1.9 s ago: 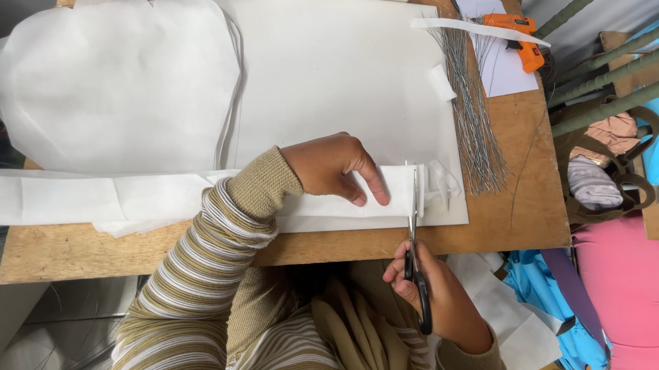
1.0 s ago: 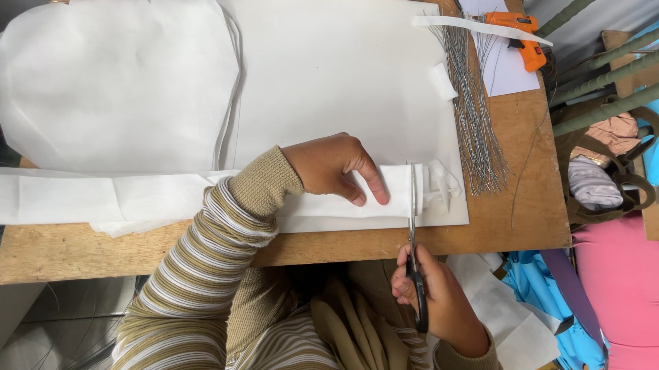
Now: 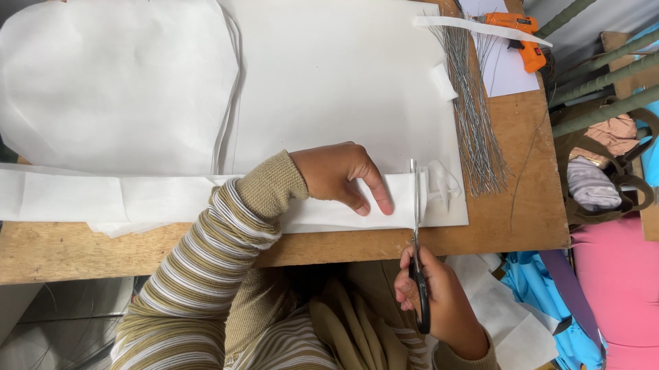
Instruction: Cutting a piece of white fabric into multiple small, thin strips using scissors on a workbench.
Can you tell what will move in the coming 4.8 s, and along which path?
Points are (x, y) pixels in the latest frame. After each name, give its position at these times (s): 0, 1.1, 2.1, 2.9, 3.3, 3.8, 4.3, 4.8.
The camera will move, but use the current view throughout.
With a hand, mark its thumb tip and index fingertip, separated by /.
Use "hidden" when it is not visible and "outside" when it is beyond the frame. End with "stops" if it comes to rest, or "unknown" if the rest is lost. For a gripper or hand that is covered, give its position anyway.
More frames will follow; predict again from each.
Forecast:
black-handled scissors: (416, 245) (418, 236) (405, 251) (405, 247) (408, 247) (407, 242) (396, 255) (395, 250)
right hand: (397, 275)/(401, 272) (400, 264)/(402, 263) (387, 279)/(390, 270) (387, 277)/(395, 277) (391, 274)/(396, 275) (390, 270)/(395, 272) (380, 289)/(379, 268) (375, 279)/(381, 267)

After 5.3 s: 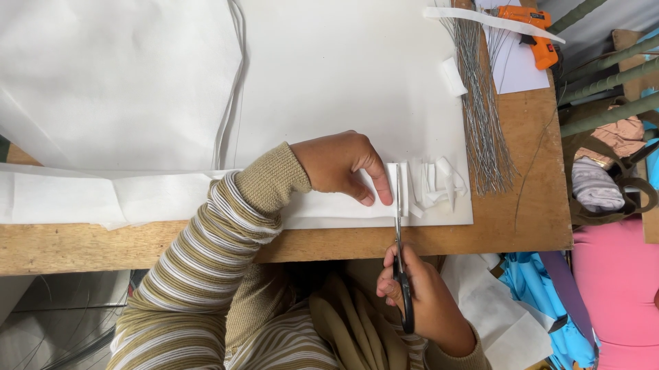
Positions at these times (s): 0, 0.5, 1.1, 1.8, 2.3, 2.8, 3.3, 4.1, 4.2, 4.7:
black-handled scissors: (398, 247) (399, 245) (401, 243) (402, 244) (439, 235) (448, 207) (501, 202) (492, 201) (492, 200) (485, 199)
long folded white fabric strip: (189, 196) (190, 196) (193, 195) (196, 196) (190, 197) (183, 207) (205, 195) (200, 202) (201, 202) (212, 197)
left hand: (371, 205)/(388, 201) (372, 204)/(389, 199) (373, 211)/(391, 206) (376, 223)/(394, 218) (373, 219)/(392, 217) (369, 231)/(374, 243) (331, 214)/(347, 220) (345, 203)/(348, 176) (378, 193)/(370, 175) (393, 191)/(383, 178)
right hand: (379, 276)/(387, 270) (379, 277)/(388, 273) (383, 272)/(391, 273) (385, 272)/(392, 273) (412, 270)/(417, 259) (389, 237)/(418, 229) (430, 210)/(469, 212) (420, 211)/(457, 214) stops

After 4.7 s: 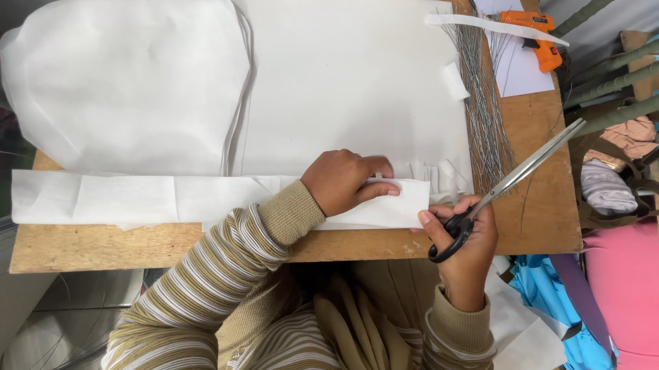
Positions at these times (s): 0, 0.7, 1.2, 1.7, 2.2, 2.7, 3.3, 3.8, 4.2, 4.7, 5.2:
black-handled scissors: (488, 199) (461, 227) (406, 262) (407, 257) (406, 256) (407, 254) (410, 253) (409, 251) (412, 248) (411, 243) (402, 258)
left hand: (396, 192)/(387, 180) (375, 214)/(390, 193) (374, 222)/(390, 202) (376, 224)/(393, 203) (377, 223)/(394, 202) (375, 222)/(394, 200) (378, 233)/(398, 209) (376, 233)/(397, 209) (376, 236)/(398, 212) (377, 231)/(396, 208) (379, 219)/(391, 202)
right hand: (423, 209)/(458, 212) (441, 268)/(431, 243) (389, 303)/(386, 277) (390, 289)/(389, 272) (385, 287)/(394, 279) (386, 285)/(398, 284) (390, 281)/(399, 278) (389, 280)/(397, 277) (394, 273)/(401, 274) (389, 267)/(399, 271) (392, 297)/(386, 277)

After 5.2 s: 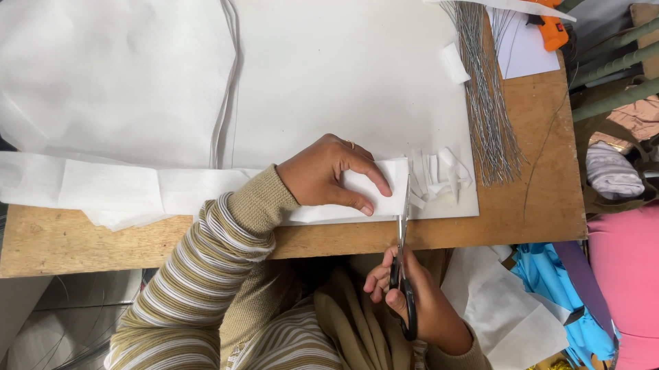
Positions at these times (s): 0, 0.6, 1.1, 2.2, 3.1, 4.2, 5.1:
black-handled scissors: (401, 252) (399, 248) (399, 244) (401, 242) (478, 197) (463, 236) (405, 246)
left hand: (376, 213)/(388, 195) (375, 217)/(388, 197) (375, 215)/(388, 194) (376, 228)/(390, 206) (382, 240)/(398, 222) (340, 209)/(368, 183) (345, 215)/(373, 192)
right hand: (389, 293)/(385, 271) (381, 280)/(387, 270) (379, 276)/(391, 274) (382, 273)/(389, 268) (414, 215)/(447, 212) (452, 289)/(429, 258) (388, 279)/(386, 264)

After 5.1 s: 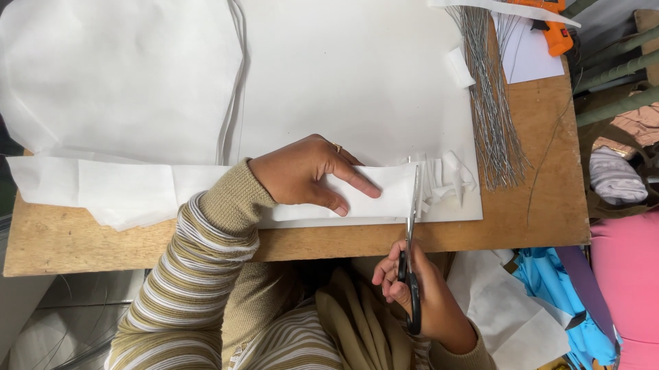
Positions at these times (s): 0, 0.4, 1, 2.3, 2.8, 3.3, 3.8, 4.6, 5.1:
left hand: (350, 216)/(378, 193) (349, 213)/(377, 190) (350, 212)/(377, 189) (350, 223)/(383, 197) (349, 214)/(378, 186) (354, 219)/(380, 198) (353, 219)/(380, 198) (353, 216)/(380, 192) (356, 227)/(385, 205)
right hand: (392, 279)/(390, 264) (393, 278)/(393, 269) (387, 275)/(398, 274) (393, 271)/(400, 272) (406, 291)/(396, 273) (392, 293)/(386, 274) (390, 287)/(387, 274) (382, 279)/(393, 278) (389, 282)/(394, 275)

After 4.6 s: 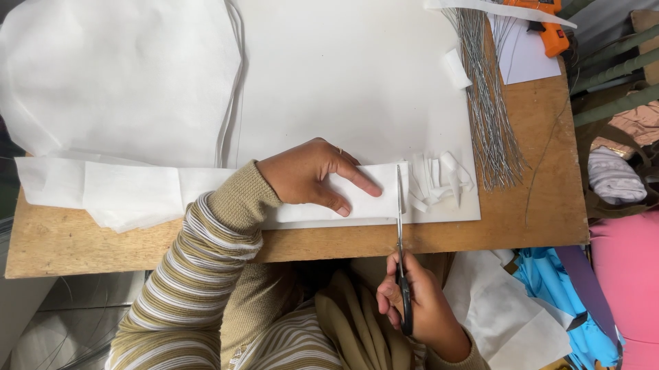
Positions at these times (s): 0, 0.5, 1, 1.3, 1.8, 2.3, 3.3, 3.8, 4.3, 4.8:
black-handled scissors: (401, 249) (404, 249) (403, 247) (408, 245) (395, 258) (395, 255) (395, 251) (396, 252) (409, 244) (481, 191)
left hand: (350, 217)/(377, 193) (353, 228)/(382, 205) (352, 225)/(381, 200) (351, 222)/(379, 197) (353, 220)/(377, 202) (354, 221)/(378, 202) (355, 219)/(379, 198) (356, 228)/(382, 209) (357, 226)/(382, 208) (358, 239)/(378, 229)
right hand: (380, 279)/(391, 279) (387, 282)/(392, 276) (384, 277)/(394, 277) (392, 276)/(395, 274) (383, 299)/(379, 278) (379, 290)/(380, 277) (374, 282)/(386, 282) (379, 284)/(386, 280) (386, 272)/(392, 272) (403, 208)/(447, 203)

